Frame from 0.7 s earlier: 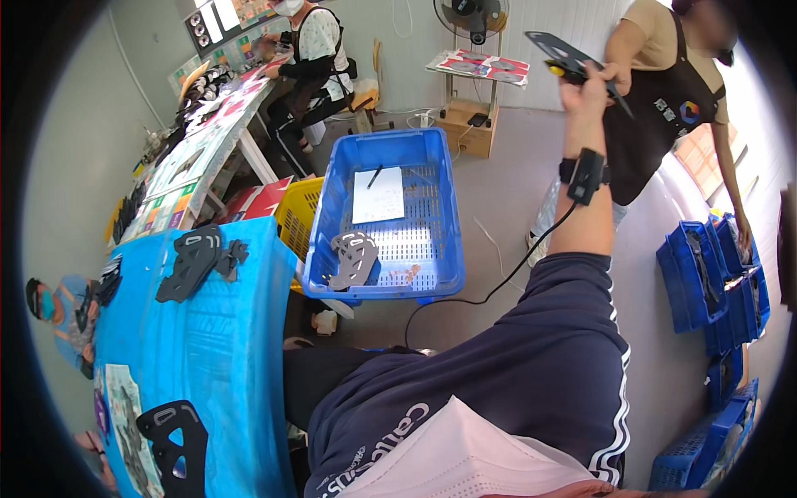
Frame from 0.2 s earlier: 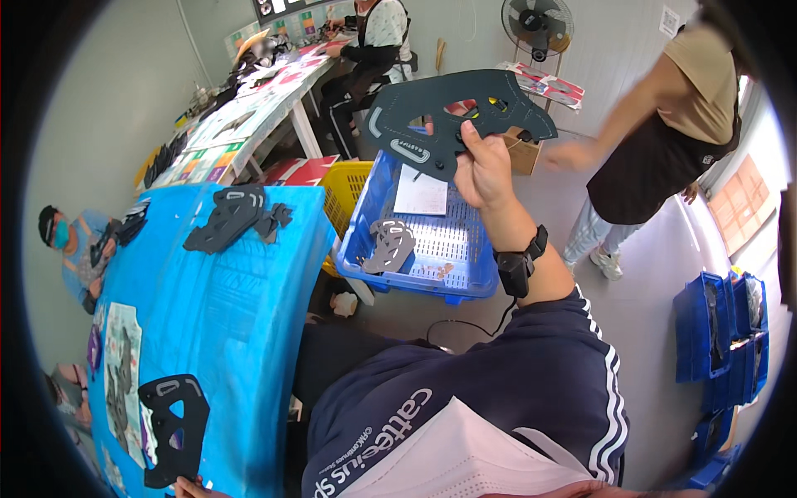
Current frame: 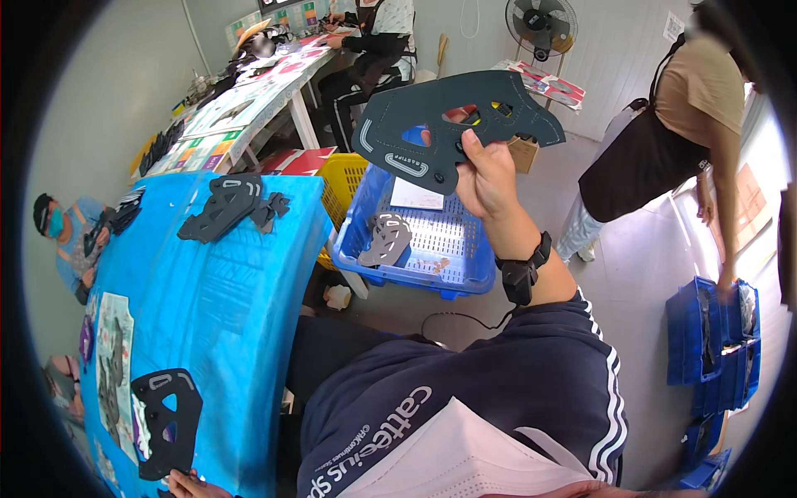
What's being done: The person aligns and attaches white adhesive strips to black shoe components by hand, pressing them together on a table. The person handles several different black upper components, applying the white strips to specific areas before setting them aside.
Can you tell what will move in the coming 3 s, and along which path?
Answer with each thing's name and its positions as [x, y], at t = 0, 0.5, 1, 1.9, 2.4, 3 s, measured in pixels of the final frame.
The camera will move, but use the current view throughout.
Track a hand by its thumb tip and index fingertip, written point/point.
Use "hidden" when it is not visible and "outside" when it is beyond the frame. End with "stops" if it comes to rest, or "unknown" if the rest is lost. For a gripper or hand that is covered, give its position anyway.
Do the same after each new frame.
large black shoe upper panel with cutouts: [448, 124] [424, 157] [337, 253] [215, 341] [208, 346] [225, 371]
black shoe upper panel with cutouts: [168, 421] [193, 427] [202, 424] [191, 424] stops
yellow and black utility knife: [483, 115] [456, 128] [334, 257] [293, 224] [319, 250] [283, 308]
left hand: [172, 474]/[188, 479] [185, 460]/[173, 463] [195, 438]/[169, 435] [202, 376]/[196, 367] [203, 383]/[208, 375] [238, 401]/[224, 391]
right hand: [468, 131]/[462, 102] [440, 156]/[425, 130] [341, 268]/[334, 251] [273, 248]/[274, 236] [305, 243]/[278, 236] [276, 315]/[272, 288]

